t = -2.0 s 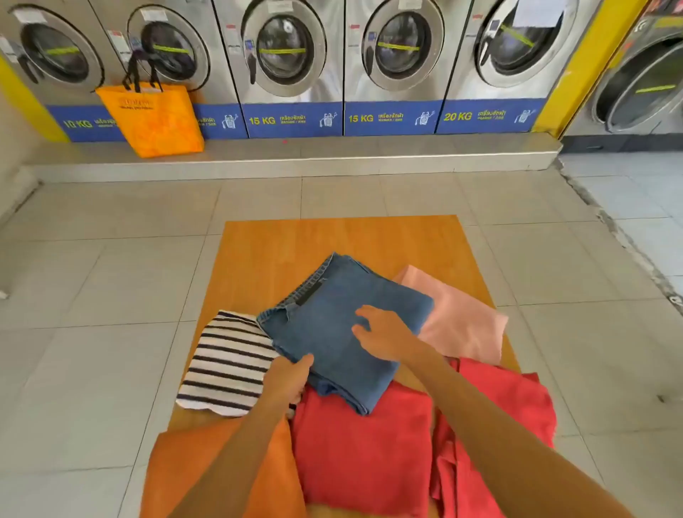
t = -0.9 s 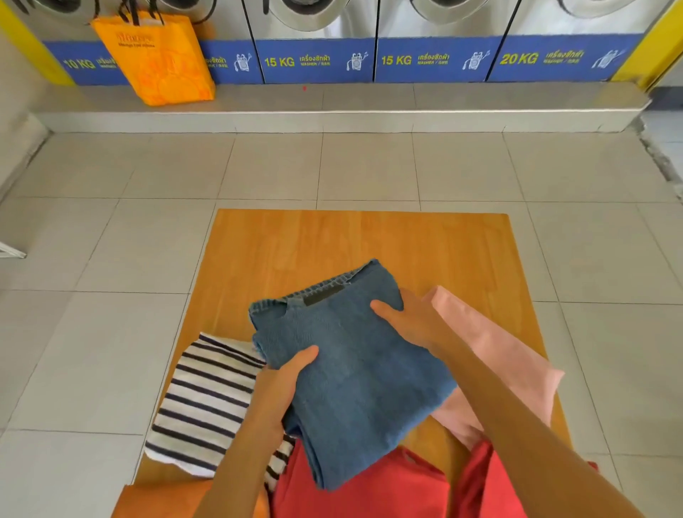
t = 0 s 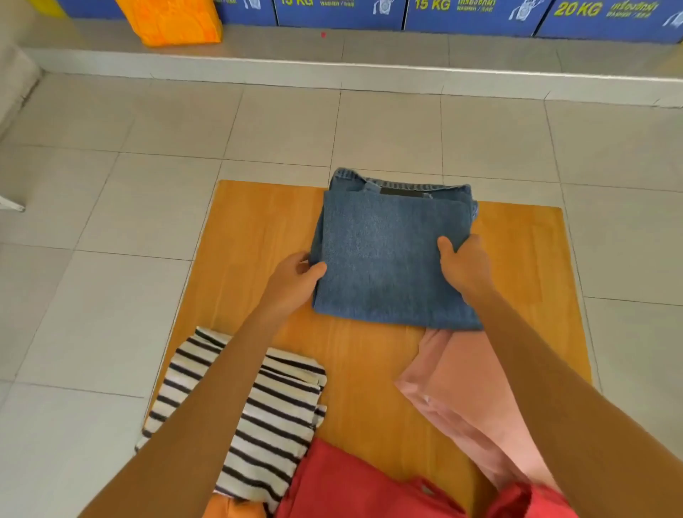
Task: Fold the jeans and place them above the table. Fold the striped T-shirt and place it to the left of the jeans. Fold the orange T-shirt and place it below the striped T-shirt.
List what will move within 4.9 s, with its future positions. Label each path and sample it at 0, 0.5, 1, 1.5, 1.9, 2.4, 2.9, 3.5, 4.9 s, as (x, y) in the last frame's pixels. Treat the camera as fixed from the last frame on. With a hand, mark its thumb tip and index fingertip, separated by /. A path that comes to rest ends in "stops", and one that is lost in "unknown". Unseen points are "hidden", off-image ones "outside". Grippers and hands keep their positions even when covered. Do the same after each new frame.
black and white striped T-shirt: (248, 417) (238, 430) (214, 435) (211, 248) (264, 220) (259, 219) stops
orange T-shirt: (235, 507) (235, 507) (235, 507) (235, 507) (235, 507) (235, 507) (235, 507) (227, 497) (267, 309)
left hand: (324, 261)/(319, 253) (213, 359)/(196, 332) (201, 376)/(187, 352) (201, 214)/(187, 191) (240, 208)/(224, 185) (221, 241)/(202, 215) (238, 441)/(240, 408) outside (210, 288)/(190, 278)
right hand: (442, 237)/(460, 244) (321, 371)/(343, 344) (244, 408)/(301, 362) (258, 223)/(271, 184) (310, 221)/(322, 196) (320, 231)/(316, 212) (290, 420)/(276, 411) outside/(263, 509) (306, 309)/(308, 318)

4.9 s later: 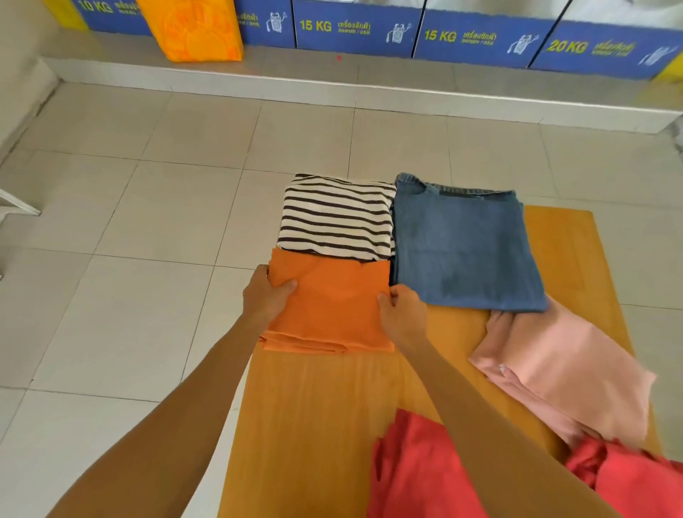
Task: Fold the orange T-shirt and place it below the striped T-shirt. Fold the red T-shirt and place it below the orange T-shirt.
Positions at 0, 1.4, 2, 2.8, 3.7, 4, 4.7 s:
red T-shirt: (425, 470) (426, 497) (311, 412) stops
red collared T-shirt: (630, 481) (630, 481) (630, 481) (630, 481) outside outside outside
left hand: (297, 276)/(271, 268) (406, 453)/(377, 430) (276, 381)/(252, 371) (402, 444)/(394, 407) outside outside/(455, 511) outside
right hand: (385, 295)/(386, 303) (489, 463)/(502, 463) (362, 372)/(371, 363) (435, 421)/(434, 406) outside/(634, 460) outside/(595, 495) outside

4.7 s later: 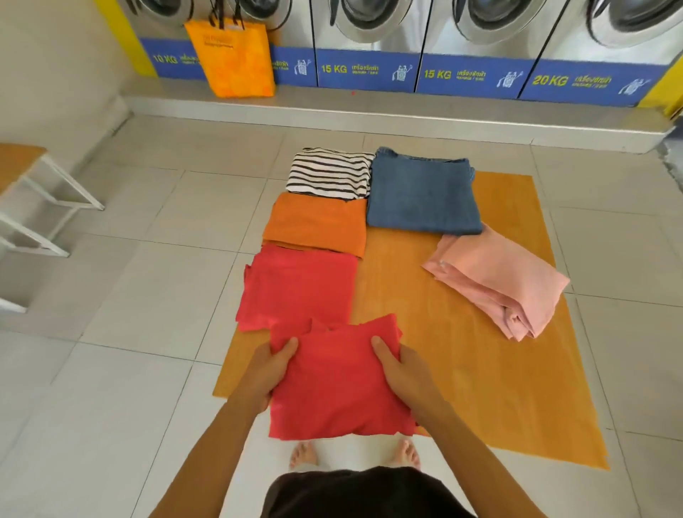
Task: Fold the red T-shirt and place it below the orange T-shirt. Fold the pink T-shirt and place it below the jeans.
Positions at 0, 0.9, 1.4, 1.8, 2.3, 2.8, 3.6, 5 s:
red collared T-shirt: (337, 379) (285, 373) (286, 373) (281, 359) stops
pink T-shirt: (499, 278) (499, 278) (499, 278) (499, 278) (499, 277) (489, 298) (407, 265) (413, 263)
left hand: (299, 338)/(298, 341) (242, 332)/(237, 330) (253, 326)/(245, 304) (374, 317)/(377, 300) (453, 262)/(445, 254) (467, 275)/(451, 273) (374, 264)/(362, 258) (282, 272)/(286, 260)
right hand: (377, 336)/(374, 352) (318, 351)/(328, 361) (330, 346)/(343, 345) (417, 328)/(416, 321) (561, 310)/(565, 314) (539, 292)/(535, 305) (452, 261)/(457, 265) (340, 269)/(349, 260)

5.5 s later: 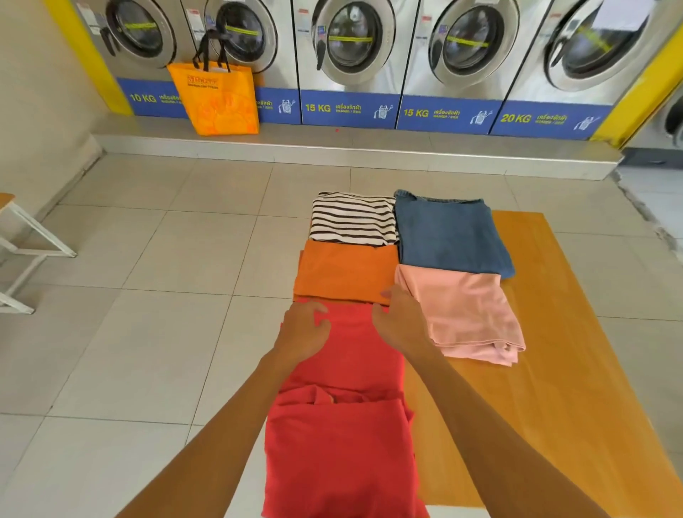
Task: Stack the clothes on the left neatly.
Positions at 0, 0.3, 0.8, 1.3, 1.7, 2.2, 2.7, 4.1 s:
orange T-shirt: (346, 271) (346, 271) (352, 274) (348, 262) (353, 201) (356, 206) (356, 209) (353, 228)
red T-shirt: (348, 347) (348, 347) (348, 347) (348, 347) (348, 347) (348, 347) (348, 347) (346, 311)
left hand: (325, 321)/(329, 311) (316, 285)/(305, 271) (330, 266)/(304, 268) (323, 247)/(309, 252) (328, 192)/(315, 190) (322, 201)/(312, 203) (318, 211)/(307, 216) (321, 304)/(315, 305)
right hand: (379, 304)/(383, 289) (383, 280)/(382, 273) (387, 282)/(408, 280) (385, 260)/(385, 264) (392, 194)/(390, 196) (401, 215)/(399, 220) (402, 219)/(403, 220) (385, 300)/(409, 280)

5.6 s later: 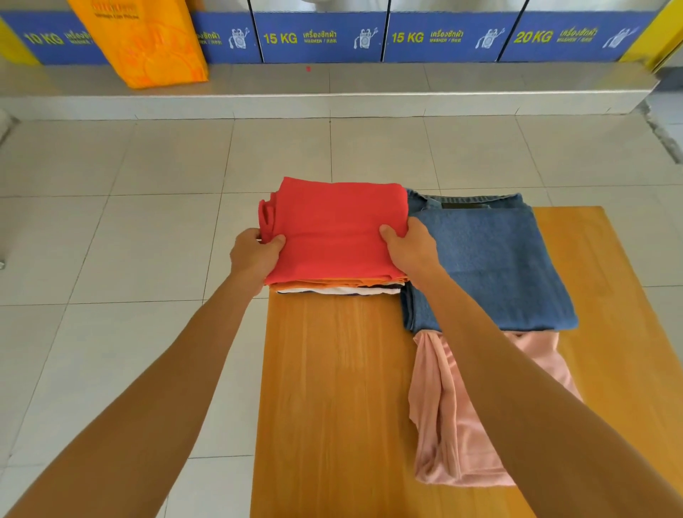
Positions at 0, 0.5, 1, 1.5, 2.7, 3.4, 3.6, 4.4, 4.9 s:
red T-shirt: (334, 230) (339, 271) stops
red collared T-shirt: outside outside outside outside (330, 194) (331, 224) (334, 216) (338, 227) (338, 227)
left hand: (281, 233)/(268, 232) (280, 405)/(282, 395) outside outside (269, 164)/(267, 173) (277, 204)/(270, 212) (276, 190)/(270, 198) (266, 290)/(251, 283) (344, 479)/(354, 467)
right hand: (384, 222)/(394, 229) (392, 370)/(388, 366) outside outside (395, 152)/(395, 181) (386, 191)/(395, 191) (392, 183)/(395, 192) (420, 254)/(428, 251) (451, 447)/(447, 432)

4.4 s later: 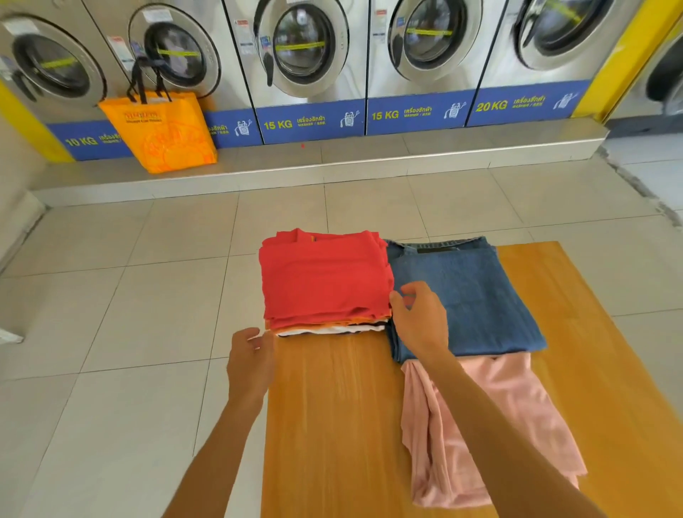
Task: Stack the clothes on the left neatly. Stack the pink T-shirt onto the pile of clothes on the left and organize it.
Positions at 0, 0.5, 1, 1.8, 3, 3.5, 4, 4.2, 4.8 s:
pink T-shirt: (486, 427) (486, 427) (486, 427) (469, 442) (338, 307) (323, 266) (325, 270) (328, 266) (326, 264)
left hand: (268, 332)/(256, 328) (339, 489)/(347, 479) outside (414, 391)/(390, 405) (270, 271)/(266, 286) (275, 232)/(267, 247) (279, 246)/(258, 240) (302, 266)/(296, 248) (322, 277)/(325, 272)
right hand: (394, 291)/(402, 289) (428, 451)/(425, 440) (514, 487)/(506, 482) (519, 406)/(527, 412) (391, 269)/(395, 268) (361, 237)/(370, 241) (367, 244)/(380, 248) (385, 243)/(392, 239) (394, 267)/(398, 271)

